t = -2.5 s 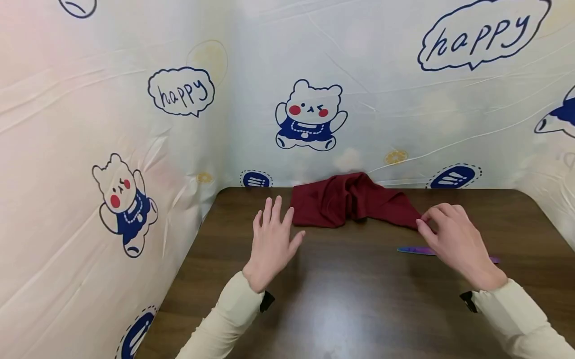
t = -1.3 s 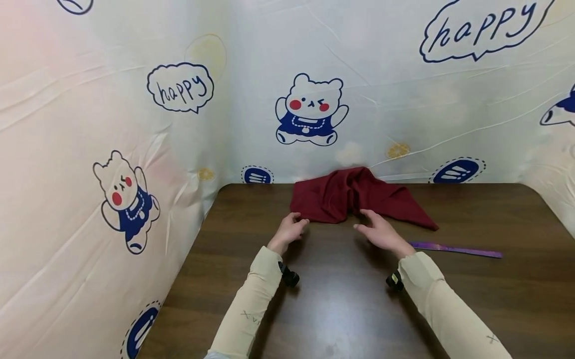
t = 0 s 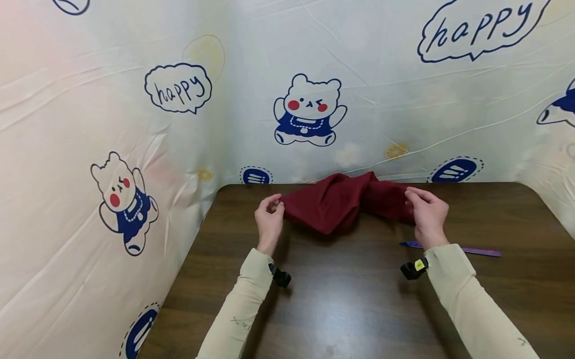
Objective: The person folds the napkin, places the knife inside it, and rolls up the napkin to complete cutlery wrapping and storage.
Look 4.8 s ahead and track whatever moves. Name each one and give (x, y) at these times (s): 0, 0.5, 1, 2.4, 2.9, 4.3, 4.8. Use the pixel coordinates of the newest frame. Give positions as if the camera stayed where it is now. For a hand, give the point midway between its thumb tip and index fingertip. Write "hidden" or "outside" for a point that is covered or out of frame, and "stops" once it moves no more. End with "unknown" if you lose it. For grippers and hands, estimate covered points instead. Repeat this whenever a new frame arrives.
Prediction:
dark red cloth napkin: (347, 199) (344, 203) (346, 205) (364, 275) (361, 279) (359, 259) (357, 261)
left hand: (274, 200) (284, 220) (265, 198) (251, 255) (259, 226) (258, 203) (261, 218)
right hand: (397, 189) (393, 202) (415, 193) (477, 264) (435, 229) (435, 200) (427, 231)

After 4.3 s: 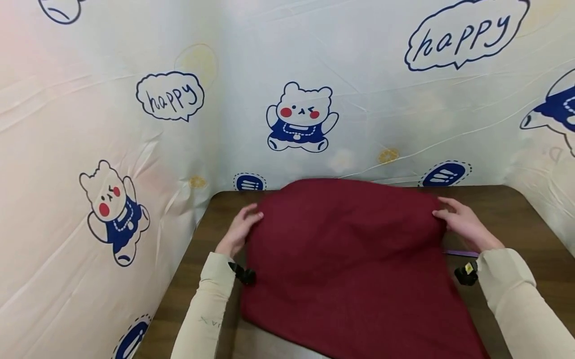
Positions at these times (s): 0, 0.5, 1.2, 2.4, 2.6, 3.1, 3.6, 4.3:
left hand: (251, 209) (255, 225) (257, 225) (257, 262) (258, 276) (248, 327) (240, 350) (238, 347)
right hand: (426, 204) (419, 235) (435, 245) unknown

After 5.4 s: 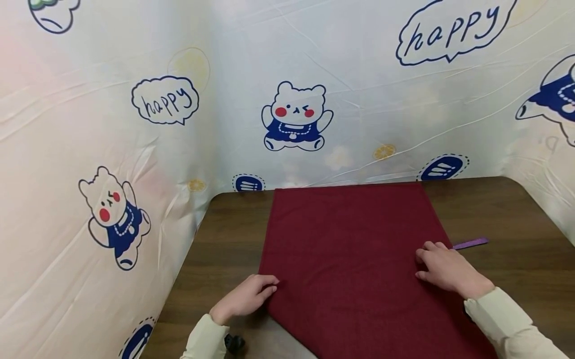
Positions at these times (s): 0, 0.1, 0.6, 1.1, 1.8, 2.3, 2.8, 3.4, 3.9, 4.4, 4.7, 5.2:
dark red cloth napkin: (359, 267) (360, 266) (363, 265) (366, 261) (367, 259) (370, 263) (375, 257) (384, 246) (386, 240) stops
left hand: (270, 290) (273, 286) (285, 266) (297, 258) (303, 255) (281, 248) (279, 242) (292, 245) (293, 245) (297, 246) (301, 246) (302, 247)
right hand: (411, 273) (408, 273) (369, 270) (328, 269) (320, 268) (337, 251) (360, 232) (390, 203) (405, 190) unknown

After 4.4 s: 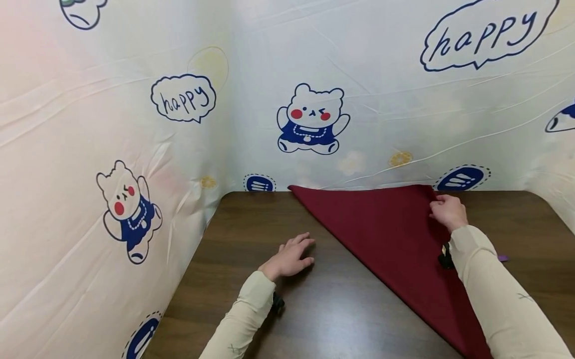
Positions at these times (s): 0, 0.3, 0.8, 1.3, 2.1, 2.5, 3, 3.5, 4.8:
dark red cloth napkin: (399, 248) (400, 248) (400, 248) (400, 248) (400, 248) (399, 247) (395, 247) (394, 245) (387, 242)
left hand: (306, 250) (310, 251) (311, 252) (321, 248) (337, 242) (336, 241) (331, 240) (324, 237) (308, 240)

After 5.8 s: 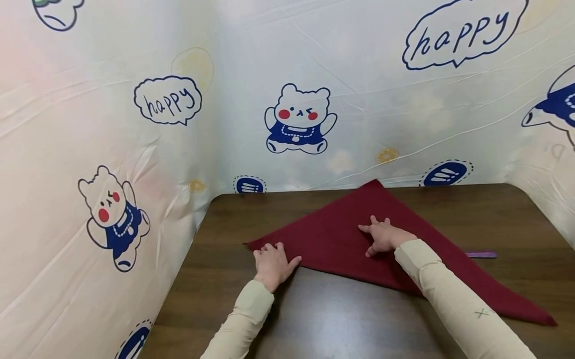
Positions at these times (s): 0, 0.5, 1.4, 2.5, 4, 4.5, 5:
dark red cloth napkin: (370, 240) (366, 244) (362, 249) (362, 248) (362, 251) stops
left hand: (280, 255) (272, 264) (269, 275) (270, 268) (237, 264) (231, 269) (227, 278)
right hand: (355, 241) (348, 248) (323, 283) (353, 292) unknown

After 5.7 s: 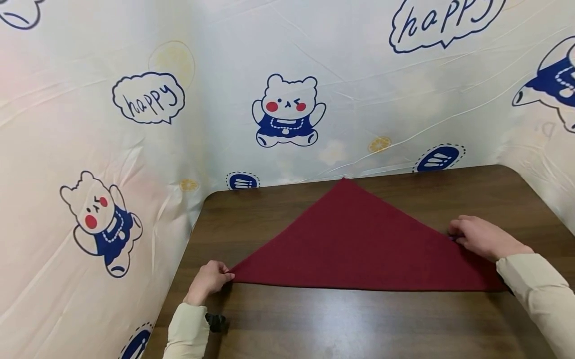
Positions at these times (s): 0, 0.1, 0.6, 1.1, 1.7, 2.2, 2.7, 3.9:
iridescent purple table knife: (455, 236) (454, 237) (470, 237) (474, 232) (478, 230) (475, 229) (458, 226) (393, 237)
left hand: (220, 279) (219, 279) (219, 276) (220, 275) (220, 275) (220, 276) (221, 276) (236, 266)
right hand: (448, 240) (449, 241) (474, 249) (481, 246) (484, 242) (475, 240) (457, 236) (396, 243)

